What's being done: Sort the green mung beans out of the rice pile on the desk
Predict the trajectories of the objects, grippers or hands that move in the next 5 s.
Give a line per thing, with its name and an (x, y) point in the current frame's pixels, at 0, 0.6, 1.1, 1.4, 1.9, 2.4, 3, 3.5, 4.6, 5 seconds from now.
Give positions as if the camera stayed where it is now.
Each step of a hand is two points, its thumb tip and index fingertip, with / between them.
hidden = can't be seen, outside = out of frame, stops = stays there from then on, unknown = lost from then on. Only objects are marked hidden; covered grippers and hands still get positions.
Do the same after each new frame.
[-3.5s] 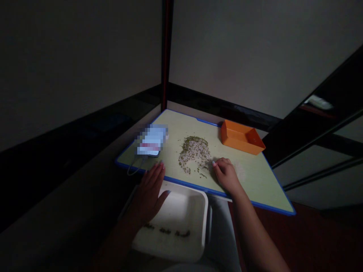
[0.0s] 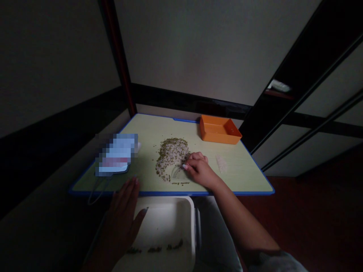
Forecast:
clear plastic protractor: (179, 172) (195, 176) (190, 177) (194, 178) (191, 180) (188, 181) (184, 184) (191, 175) (180, 178) (179, 179)
right hand: (184, 166)/(186, 171) (201, 172)/(201, 179) (197, 171)/(198, 180) (200, 173)/(202, 182) (198, 175)/(200, 184) (195, 176)/(197, 186) (191, 180)/(194, 189) (197, 170)/(197, 178) (184, 172)/(188, 179) (181, 174)/(185, 179)

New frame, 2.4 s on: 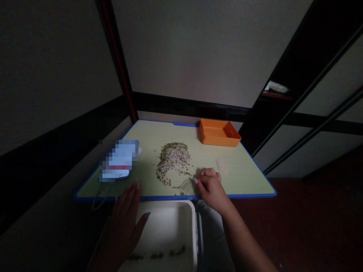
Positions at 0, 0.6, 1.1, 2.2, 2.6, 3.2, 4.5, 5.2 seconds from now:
clear plastic protractor: (189, 186) (185, 189) (191, 179) (181, 182) (179, 184) (177, 184) (197, 164) (198, 168)
right hand: (195, 180)/(198, 190) (192, 184)/(195, 193) (197, 174)/(198, 182) (185, 177)/(189, 183) (182, 179)/(186, 183) (181, 180)/(186, 186) (204, 161)/(201, 173) (203, 166)/(203, 173)

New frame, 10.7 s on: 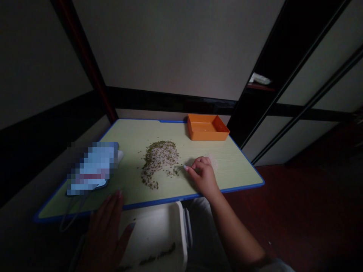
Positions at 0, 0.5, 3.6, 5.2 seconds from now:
clear plastic protractor: (182, 170) (181, 171) (204, 163) (181, 174)
right hand: (187, 168)/(191, 173) (185, 169)/(191, 174) (210, 162)/(210, 168) (187, 170)/(190, 177)

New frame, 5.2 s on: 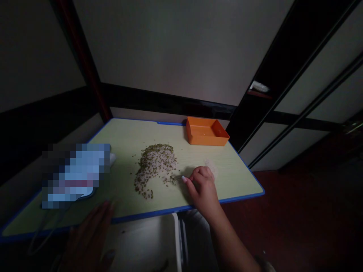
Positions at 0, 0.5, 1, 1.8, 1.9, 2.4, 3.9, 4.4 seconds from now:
clear plastic protractor: (179, 181) (182, 184) (175, 182) (176, 181) (176, 181) (175, 180) (172, 181) (170, 181)
right hand: (186, 178)/(189, 186) (192, 179)/(196, 188) (181, 179)/(185, 184) (183, 178)/(185, 183) (183, 178)/(185, 183) (182, 177)/(185, 182) (178, 177)/(182, 181) (176, 177)/(180, 181)

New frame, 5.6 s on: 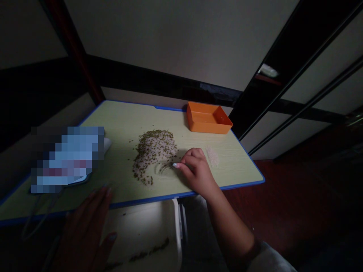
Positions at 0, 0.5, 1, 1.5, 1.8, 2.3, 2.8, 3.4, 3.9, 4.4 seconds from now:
clear plastic protractor: (166, 168) (164, 173) (173, 174) (191, 170) (199, 166) (209, 154) (213, 151) (196, 150) (184, 147) (185, 150)
left hand: (108, 231)/(108, 199) (109, 229)/(108, 198) (108, 230)/(108, 198) (110, 228)/(109, 196) (110, 228)/(108, 196) (110, 228)/(107, 196) (111, 226)/(109, 195) (113, 224)/(109, 195) stops
right hand: (175, 164)/(180, 170) (171, 171)/(175, 182) (182, 170)/(183, 180) (200, 167)/(200, 175) (206, 163)/(206, 171) (215, 152)/(214, 158) (226, 148)/(224, 159) (199, 151)/(202, 157) (186, 145)/(190, 146) (189, 146)/(192, 148)

